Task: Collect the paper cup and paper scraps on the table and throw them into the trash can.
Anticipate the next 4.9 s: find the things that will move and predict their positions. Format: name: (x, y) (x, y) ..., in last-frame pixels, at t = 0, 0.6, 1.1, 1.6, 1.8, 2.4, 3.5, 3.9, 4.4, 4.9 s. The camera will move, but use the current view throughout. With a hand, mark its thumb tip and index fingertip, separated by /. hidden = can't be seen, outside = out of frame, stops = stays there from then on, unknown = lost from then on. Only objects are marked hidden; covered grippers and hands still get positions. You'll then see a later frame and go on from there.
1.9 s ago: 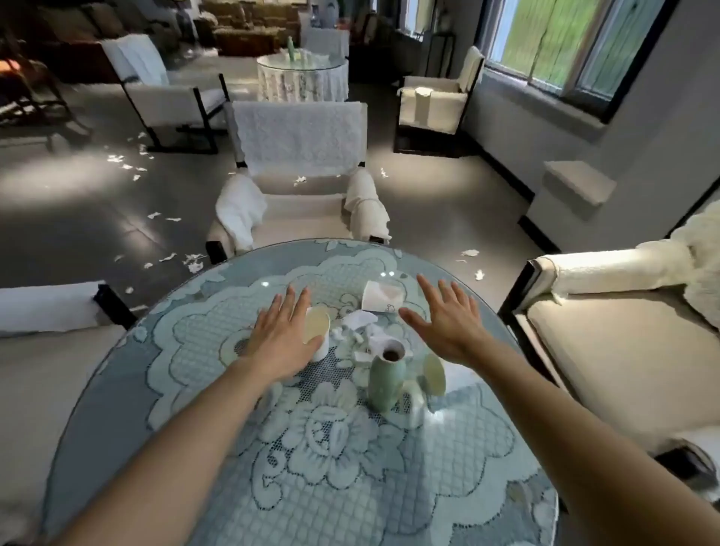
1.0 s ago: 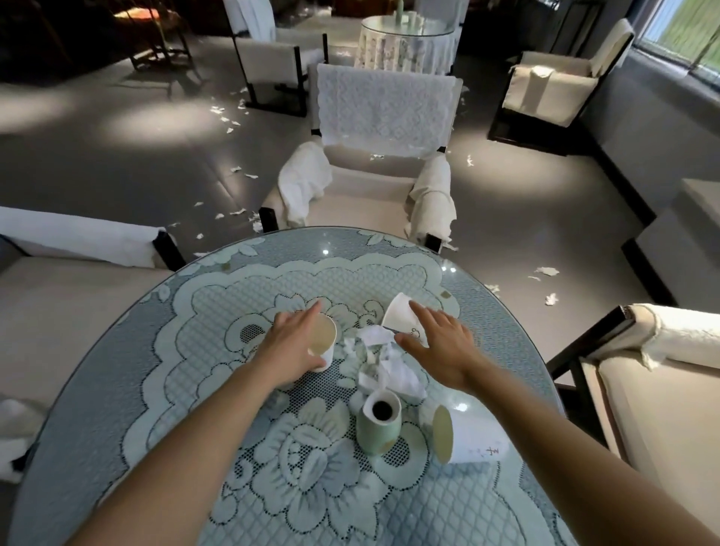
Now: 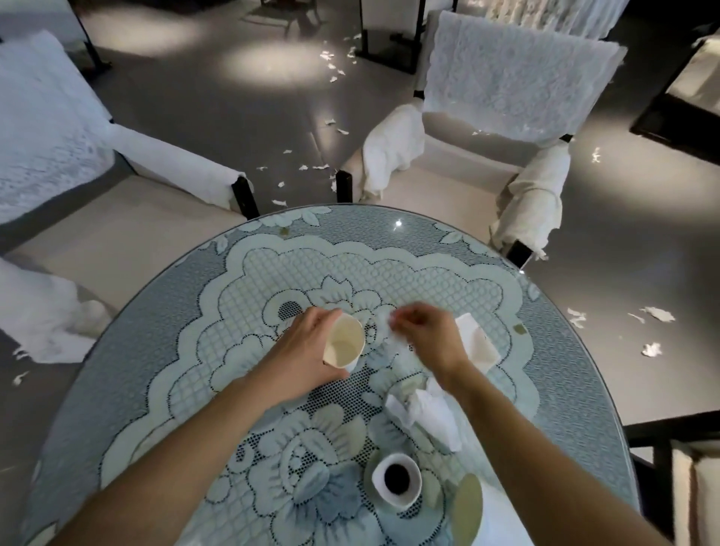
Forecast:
white paper cup: (344, 342) (360, 347) (361, 343) (334, 345) (331, 345) (352, 336) (365, 338) (359, 343) (314, 355) (346, 360)
squashed white paper cup: (477, 342) (477, 342) (477, 342) (477, 342) (477, 342) (477, 342) (430, 337) (434, 342) stops
crumpled white tissue: (425, 413) (425, 413) (425, 413) (387, 405) (386, 393) (359, 342) (365, 341) (357, 347) (310, 359) (344, 364)
small white paper scrap: hidden hidden hidden hidden hidden (380, 391) (380, 391) (380, 391) (376, 388) (348, 348)
left hand: (353, 374)/(343, 304) (372, 372)/(346, 282) (373, 369)/(344, 288) (346, 374)/(318, 294) (343, 375)/(314, 294) (367, 357)/(332, 274) (375, 366)/(357, 298) (367, 372)/(351, 304) (326, 389)/(306, 318) (360, 384)/(340, 308)
right hand: (389, 319)/(388, 320) (379, 328)/(353, 312) (400, 312)/(381, 301) (381, 406)/(373, 367) (381, 368)/(377, 363) (355, 323)/(356, 327) (403, 368)/(440, 317) (402, 374)/(454, 307) (365, 390)/(371, 373) (346, 343)/(345, 335)

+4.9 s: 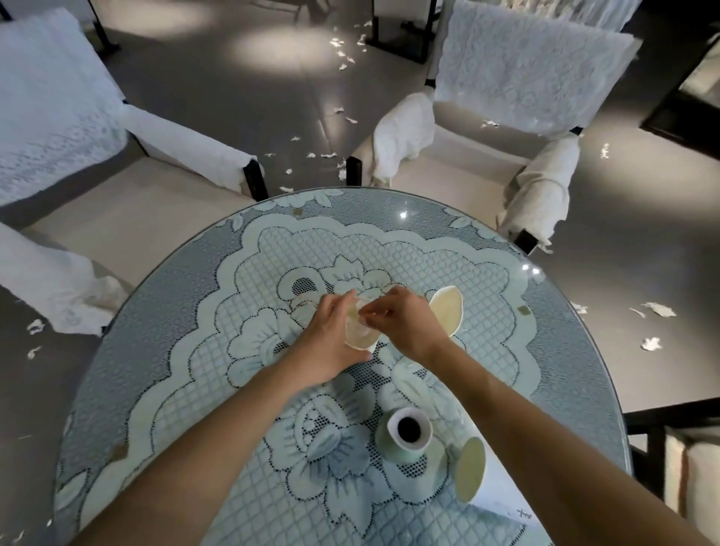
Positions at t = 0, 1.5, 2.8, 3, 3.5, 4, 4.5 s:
white paper cup: (360, 330) (396, 320) (561, 300) (680, 350) outside outside outside
squashed white paper cup: (446, 312) (446, 312) (691, 362) outside outside outside outside
white paper cup with print: (493, 481) (481, 349) (685, 435) outside outside outside outside
crumpled white tissue: (359, 332) (401, 321) (599, 326) outside outside outside outside
left hand: (372, 353)/(354, 282) (404, 345)/(391, 283) (559, 346)/(565, 247) (680, 398)/(689, 291) outside outside outside
right hand: (361, 314)/(359, 307) (454, 362)/(504, 307) (663, 387)/(685, 360) outside outside outside outside

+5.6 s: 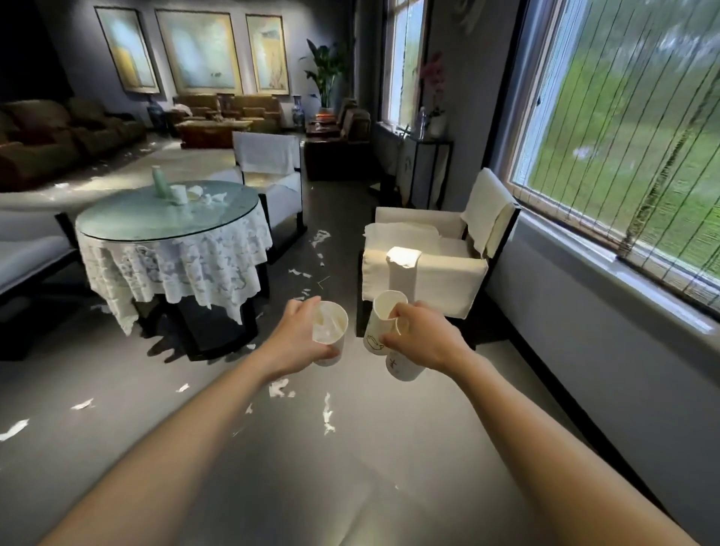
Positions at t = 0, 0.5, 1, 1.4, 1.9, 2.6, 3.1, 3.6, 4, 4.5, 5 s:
white paper cup: (328, 330) (350, 215) (334, 181) (323, 163) (326, 149) (345, 136) (363, 129) (374, 132) (383, 140) (386, 164) hidden
squashed white paper cup: (385, 320) (378, 208) (353, 174) (340, 155) (341, 143) (357, 130) (373, 127) (383, 132) (391, 140) (392, 165) (389, 175)
white paper cup with print: (404, 359) (392, 226) (361, 187) (346, 165) (346, 151) (359, 136) (374, 132) (383, 136) (390, 143) (390, 167) (387, 176)
crumpled white tissue: (327, 326) (349, 213) (333, 180) (321, 162) (326, 148) (345, 135) (363, 128) (374, 132) (383, 140) (386, 164) hidden
left hand: (340, 349)/(319, 294) (355, 225)/(345, 206) (340, 186)/(332, 180) (326, 167)/(318, 154) (328, 152)/(324, 142) (346, 137)/(343, 130) (364, 131)/(362, 126) (374, 133)/(374, 129) (382, 141)/(384, 138) (385, 164)/(387, 162) (385, 172)/(388, 171)
right hand: (380, 333)/(390, 315) (376, 215)/(380, 208) (351, 178)/(355, 173) (338, 157)/(342, 154) (340, 145)/(343, 143) (355, 131)/(359, 130) (371, 127)/(374, 127) (381, 132)/(384, 133) (388, 140)/(392, 142) (389, 165)/(393, 166) (387, 174)/(391, 175)

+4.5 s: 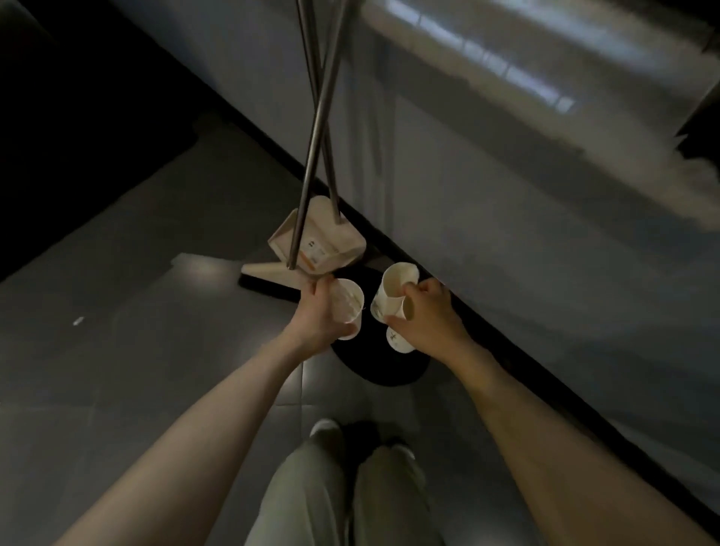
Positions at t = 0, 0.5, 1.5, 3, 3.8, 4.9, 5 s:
squashed white paper cup: (394, 290) (378, 318) hidden hidden hidden hidden hidden
white paper cup with print: (402, 333) (381, 345) hidden hidden hidden hidden hidden
right hand: (382, 315)/(399, 288) (371, 332)/(383, 300) unknown

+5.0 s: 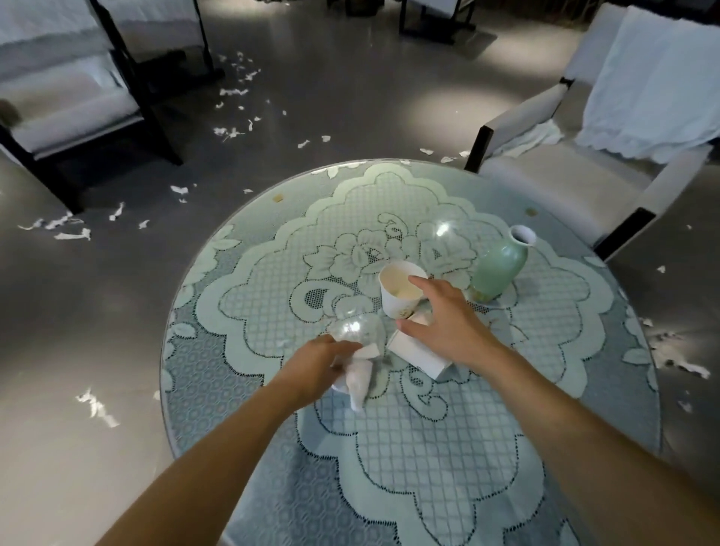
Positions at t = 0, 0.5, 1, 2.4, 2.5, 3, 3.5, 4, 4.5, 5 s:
white paper cup: (401, 289) (382, 293) (382, 290) (380, 291) (378, 289) (341, 283) (312, 286) (344, 291) (342, 297) (348, 292)
dented white paper cup: (420, 350) (420, 350) (420, 350) (434, 318) (434, 324) (417, 329) stops
crumpled white tissue: (358, 375) (372, 259) (383, 280) (381, 285) (380, 283) (344, 277) (312, 279) (347, 284) (345, 291) (352, 287)
small white paper scrap: hidden hidden hidden (426, 286) (426, 286) (426, 286) (415, 300) (414, 317) hidden hidden
left hand: (343, 364)/(363, 342) (353, 251)/(363, 228) (369, 255)/(376, 268) (384, 285)/(373, 269) (390, 303)/(371, 254) (353, 296)/(323, 240) (327, 297)/(292, 245) (357, 305)/(327, 249) (357, 310)/(325, 253) (363, 307)/(332, 250)
right hand: (395, 317)/(409, 270) (369, 303)/(392, 245) (372, 304)/(391, 252) (413, 339)/(449, 297) (412, 346)/(450, 300) (447, 271)/(452, 252) (411, 297)/(413, 292) (410, 317)/(413, 309) (440, 320)/(447, 300) (436, 303)/(438, 298)

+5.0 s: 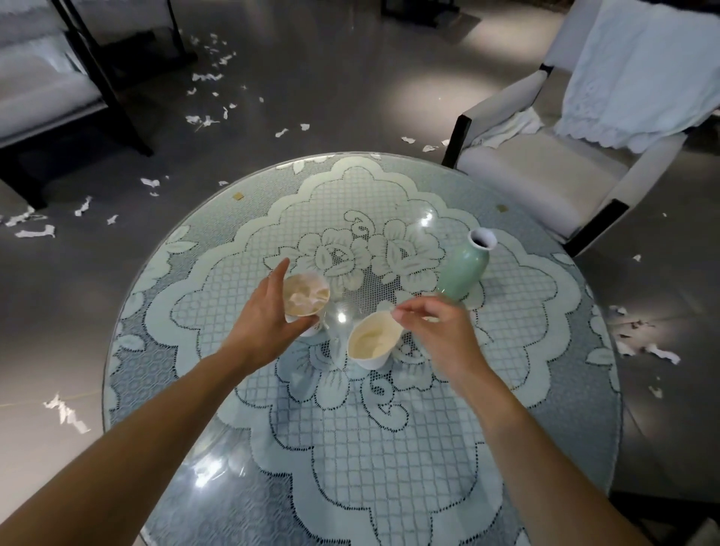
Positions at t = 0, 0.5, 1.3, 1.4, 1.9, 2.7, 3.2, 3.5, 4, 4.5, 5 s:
white paper cup: (305, 299) (298, 312) (260, 328) (229, 325) (207, 327) (237, 331) (242, 329) (269, 332) (233, 331) (227, 340) (233, 339)
dented white paper cup: (375, 340) (375, 340) (348, 340) (314, 335) (302, 343) (302, 343) (316, 329) (353, 357) (314, 359) stops
crumpled white tissue: (306, 295) (299, 307) (260, 326) (229, 322) (208, 324) (237, 329) (243, 325) (269, 328) (233, 327) (226, 335) (234, 334)
thin white paper scrap: hidden hidden (311, 295) (311, 295) (311, 295) (296, 328) hidden hidden hidden hidden hidden
left hand: (319, 315)/(285, 255) (313, 326)/(276, 264) (270, 348)/(245, 296) (242, 341)/(211, 295) (223, 340)/(187, 296) (250, 346)/(218, 298) (253, 345)/(231, 292) (277, 352)/(261, 293) (243, 346)/(218, 297) (239, 354)/(205, 308) (248, 353)/(213, 307)
right hand: (392, 311)/(394, 307) (336, 362)/(368, 286) (321, 360)/(354, 290) (289, 361)/(319, 290) (321, 280)/(323, 267) (291, 331)/(291, 316) (287, 346)/(335, 279) (323, 379)/(366, 318) (334, 325)/(368, 290) (354, 327)/(349, 320) (373, 347)/(372, 333)

